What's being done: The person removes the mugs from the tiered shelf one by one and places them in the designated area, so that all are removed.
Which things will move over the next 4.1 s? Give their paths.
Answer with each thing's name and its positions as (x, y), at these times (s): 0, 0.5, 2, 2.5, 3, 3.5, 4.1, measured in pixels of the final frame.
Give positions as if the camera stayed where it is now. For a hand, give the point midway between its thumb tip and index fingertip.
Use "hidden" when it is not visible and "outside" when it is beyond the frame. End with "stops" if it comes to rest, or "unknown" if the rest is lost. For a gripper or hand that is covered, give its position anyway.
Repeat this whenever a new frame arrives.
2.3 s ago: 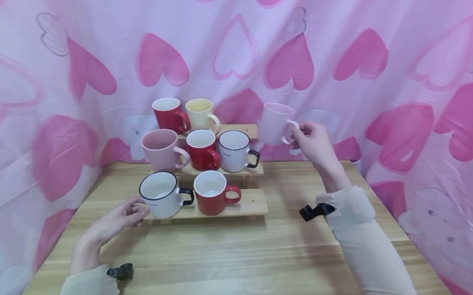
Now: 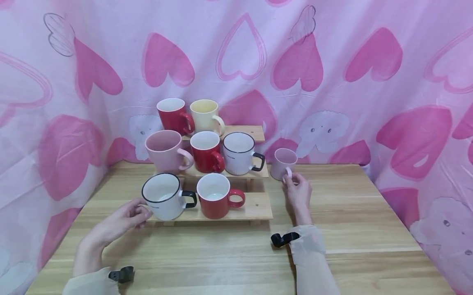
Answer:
right hand: (287, 177) (286, 177) (317, 164) (332, 167) (289, 159) (260, 131) (230, 114)

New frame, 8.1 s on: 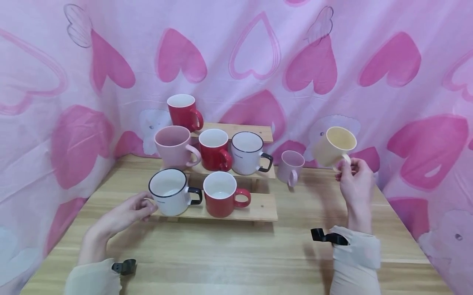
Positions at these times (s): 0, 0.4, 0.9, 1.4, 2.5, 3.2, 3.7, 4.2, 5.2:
pale yellow mug: (334, 147) (332, 155) (324, 165) (314, 168) (313, 169) (317, 170) stops
right hand: (346, 161) (342, 167) (332, 175) (323, 179) (320, 180) (327, 170) (319, 159) (284, 155) (215, 132)

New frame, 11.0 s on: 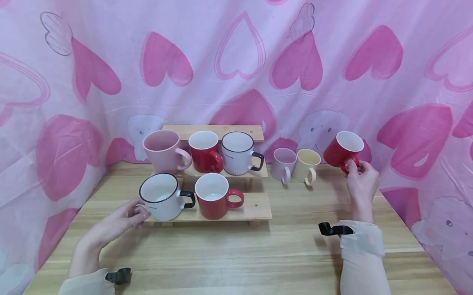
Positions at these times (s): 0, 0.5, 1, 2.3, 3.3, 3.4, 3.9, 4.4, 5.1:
red mug with white interior: (342, 150) (333, 163) (329, 165) stops
right hand: (355, 160) (345, 171) (340, 174) (341, 175) (286, 156) (279, 157) (264, 157) (257, 162) (257, 162)

